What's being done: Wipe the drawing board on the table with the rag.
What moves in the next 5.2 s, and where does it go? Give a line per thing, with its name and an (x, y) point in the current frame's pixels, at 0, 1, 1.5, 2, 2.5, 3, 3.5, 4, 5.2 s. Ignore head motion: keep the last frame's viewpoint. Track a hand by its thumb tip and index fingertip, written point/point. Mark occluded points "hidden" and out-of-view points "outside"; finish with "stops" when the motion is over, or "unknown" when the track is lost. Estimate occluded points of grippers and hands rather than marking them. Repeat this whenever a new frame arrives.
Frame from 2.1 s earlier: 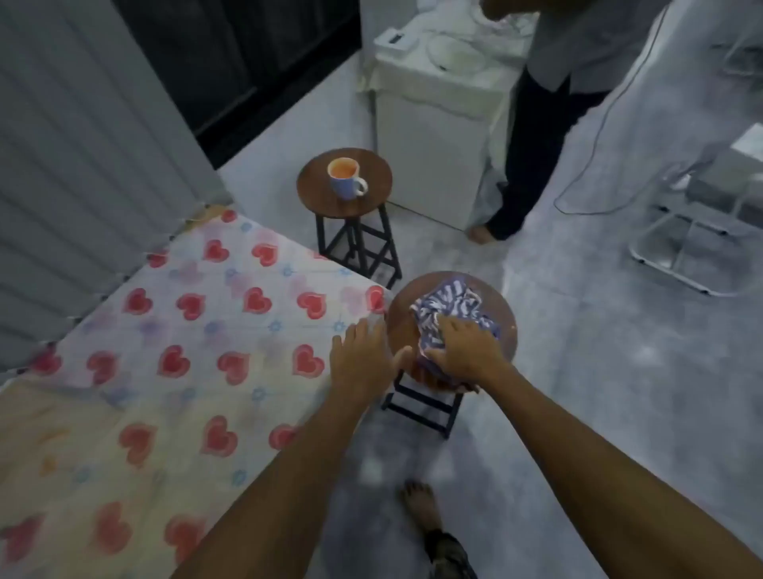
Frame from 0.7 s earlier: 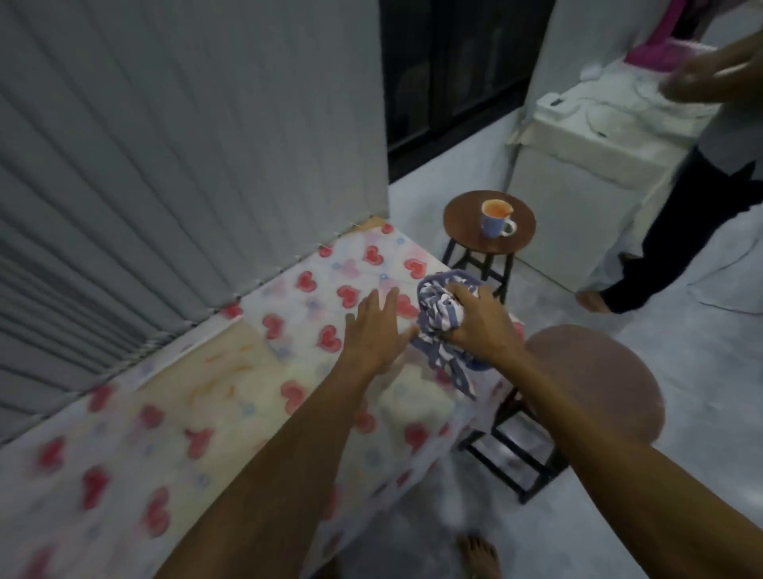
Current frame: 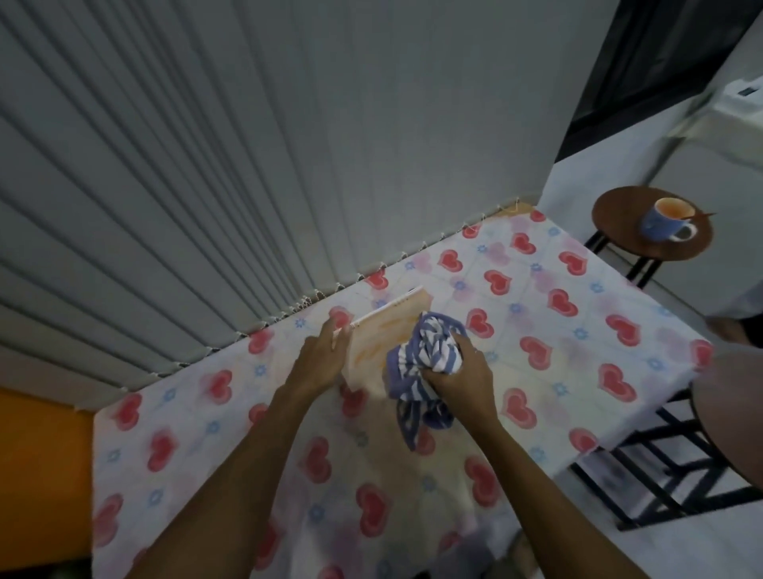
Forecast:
blue and white striped rag: (423, 368) (395, 345) (381, 360) (387, 329) (383, 333) (392, 342) (384, 332) (381, 358) (395, 377)
cream spiral-bound drawing board: (381, 339) (371, 333) (379, 331) (368, 344) (365, 339) (363, 344) (359, 338) (371, 332) (374, 334)
left hand: (347, 324)/(338, 316) (339, 341)/(344, 348) (340, 348)/(334, 323) (342, 363)/(336, 329) (341, 358)/(337, 334) (341, 367)/(332, 334) (343, 362)/(336, 331) (340, 358)/(343, 342) (340, 357)/(329, 327)
right hand: (427, 359)/(436, 340) (389, 357)/(405, 322) (366, 385)/(381, 337) (372, 332)/(387, 298) (356, 346)/(371, 306) (369, 342)/(383, 307) (370, 323)/(373, 300) (366, 362)/(365, 336) (382, 382)/(388, 356)

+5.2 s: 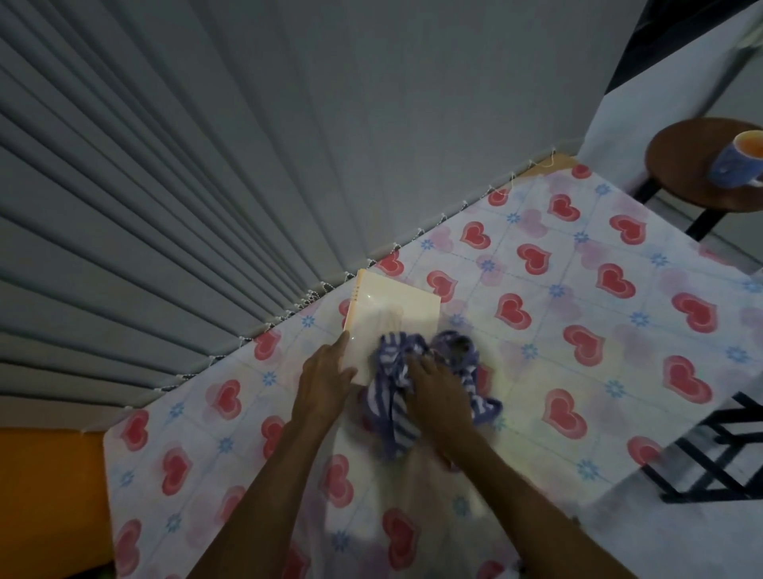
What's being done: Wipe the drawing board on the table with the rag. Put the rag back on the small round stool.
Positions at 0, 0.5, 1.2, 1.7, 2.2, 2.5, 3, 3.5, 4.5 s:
blue and white striped rag: (420, 386) (411, 395) (404, 384) (428, 353) (439, 385) (477, 396) (493, 399) (496, 398) outside
cream spiral-bound drawing board: (391, 325) (392, 323) (394, 318) (387, 312) (385, 333) (396, 332) (398, 334) (412, 326) hidden
left hand: (354, 367)/(339, 331) (359, 361)/(339, 331) (358, 356)/(325, 320) (365, 346)/(356, 316) (335, 339)/(346, 328) (335, 328)/(345, 328) (339, 330)/(351, 331) (385, 324)/(372, 316) outside
right hand: (405, 390)/(410, 359) (390, 407)/(395, 368) (377, 398)/(376, 362) (437, 332)/(435, 333) (438, 377)/(441, 362) (486, 340)/(483, 328) (504, 339)/(499, 334) (505, 338)/(502, 331) outside

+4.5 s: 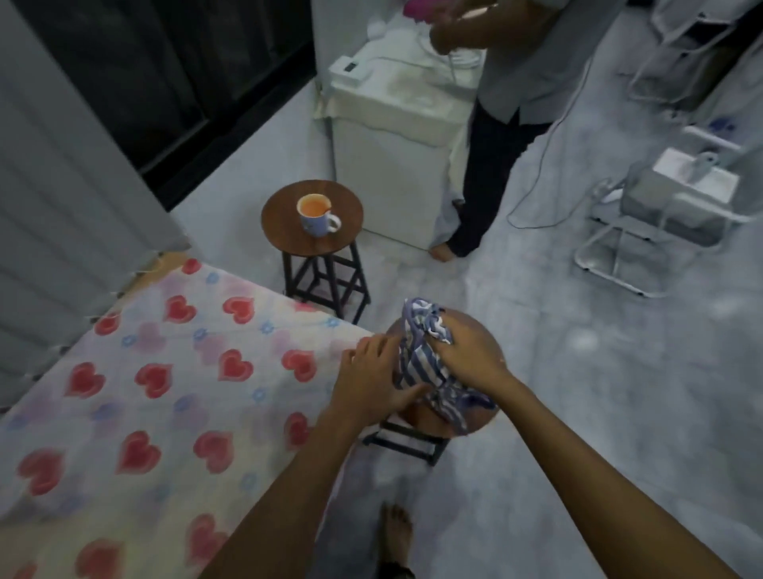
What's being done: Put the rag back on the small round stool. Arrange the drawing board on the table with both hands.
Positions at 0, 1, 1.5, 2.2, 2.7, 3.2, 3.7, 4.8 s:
blue and white striped rag: (432, 356) (465, 356) (444, 408) hidden hidden hidden hidden hidden
left hand: (431, 382)/(404, 335) (437, 384)/(405, 345) (225, 477)/(174, 445) outside outside outside outside outside
right hand: (428, 328)/(420, 315) (437, 370)/(448, 334) (235, 453)/(234, 396) outside outside outside outside outside

